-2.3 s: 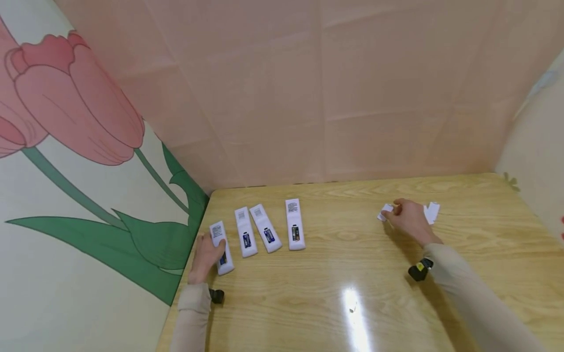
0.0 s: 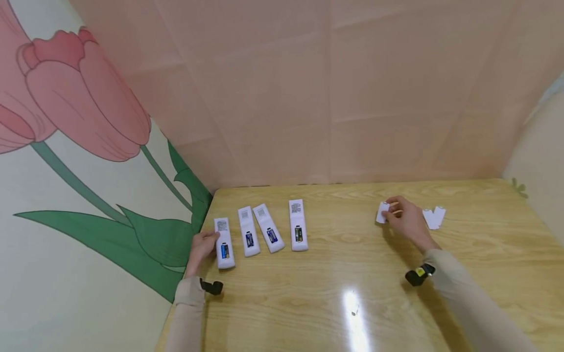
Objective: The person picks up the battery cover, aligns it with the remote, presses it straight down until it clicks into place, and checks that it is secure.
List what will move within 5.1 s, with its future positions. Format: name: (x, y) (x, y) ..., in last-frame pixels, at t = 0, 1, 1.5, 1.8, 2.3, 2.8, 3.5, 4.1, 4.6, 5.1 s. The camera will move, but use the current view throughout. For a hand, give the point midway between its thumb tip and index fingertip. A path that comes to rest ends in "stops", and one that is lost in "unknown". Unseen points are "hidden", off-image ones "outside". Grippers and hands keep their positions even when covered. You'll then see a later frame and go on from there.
white remote control: (225, 242) (233, 238) (242, 235) (250, 233) (260, 232) (274, 232) (290, 230) (300, 229) (306, 229) (314, 229)
white battery cover: (382, 212) (383, 218) (379, 219) (377, 219) (375, 219) (370, 221) (365, 223) (358, 224) (352, 225) (349, 227)
left hand: (227, 234) (235, 228) (245, 226) (253, 224) (264, 221) (277, 221) (293, 218) (304, 218) (310, 216) (319, 216)
right hand: (396, 209) (395, 214) (392, 214) (391, 214) (388, 214) (384, 214) (377, 217) (371, 218) (365, 219) (362, 221)

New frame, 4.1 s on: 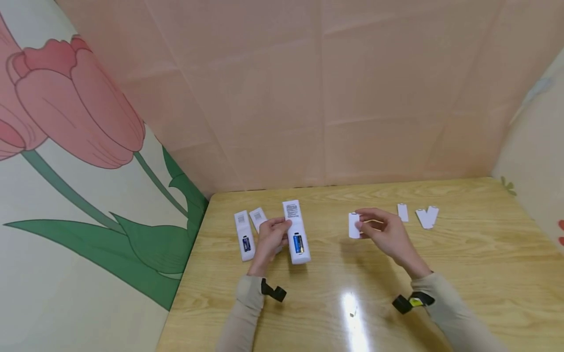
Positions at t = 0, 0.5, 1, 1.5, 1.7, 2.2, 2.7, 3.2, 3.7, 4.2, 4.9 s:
white remote control: (296, 232) (302, 231) (311, 231) (314, 232) (315, 232) (320, 234) (324, 235) stops
white battery cover: (354, 225) (348, 226) (345, 229) (341, 231) (340, 232) (336, 235) (333, 239) (331, 241) (329, 244) stops
left hand: (300, 220) (306, 219) (315, 218) (318, 219) (319, 219) (326, 222) (329, 221) stops
right hand: (366, 219) (361, 220) (357, 222) (353, 225) (352, 226) (347, 229) (344, 232) (343, 233) (341, 236) stops

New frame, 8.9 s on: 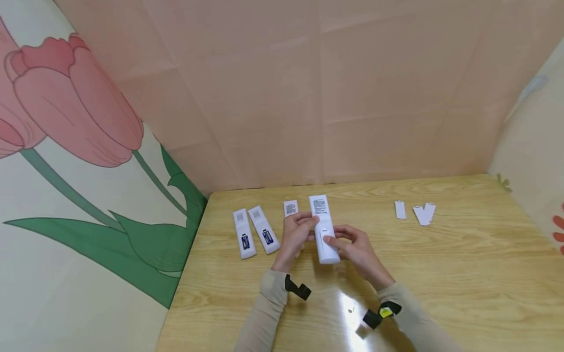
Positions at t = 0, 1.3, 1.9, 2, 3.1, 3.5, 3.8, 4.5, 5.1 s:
white remote control: (324, 230) (323, 230) (322, 230) (323, 230) (313, 233) (302, 232) (296, 232) (286, 232) (274, 234)
white battery cover: (327, 242) (326, 243) (325, 242) (326, 243) (315, 247) (305, 245) (299, 246) (289, 244) (277, 247)
left hand: (328, 216) (327, 216) (327, 216) (327, 216) (315, 220) (304, 219) (299, 219) (288, 219) (276, 222)
right hand: (337, 234) (337, 234) (336, 234) (336, 234) (327, 240) (321, 245) (316, 247) (306, 248) (295, 250)

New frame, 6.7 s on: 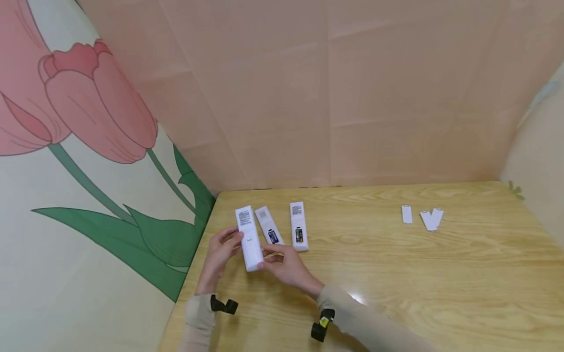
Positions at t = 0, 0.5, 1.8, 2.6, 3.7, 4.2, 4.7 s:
white remote control: (249, 239) (242, 240) (223, 239) (225, 239) (226, 246) (227, 250) (227, 251)
white battery cover: (252, 251) (245, 252) (226, 250) (227, 250) (228, 257) stops
left hand: (252, 230) (244, 232) (226, 231) (227, 234) (228, 242) (230, 244) (230, 246)
right hand: (270, 256) (262, 257) (243, 256) (243, 255) (243, 263) stops

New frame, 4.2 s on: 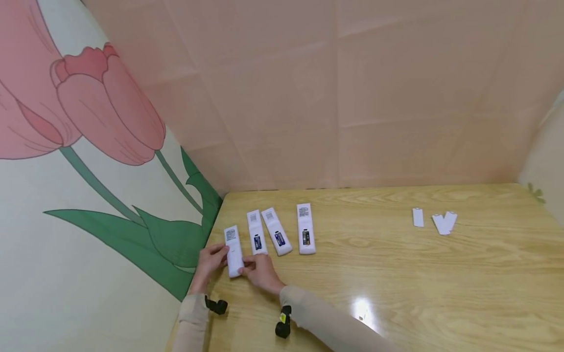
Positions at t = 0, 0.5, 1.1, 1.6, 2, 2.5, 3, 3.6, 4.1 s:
left hand: (237, 246) (237, 247) (236, 250) (236, 251) (236, 249) (236, 243) (242, 237) (245, 234) (252, 234)
right hand: (250, 266) (249, 267) (248, 269) (248, 271) (251, 269) (258, 264) (266, 257) (279, 248) (291, 246)

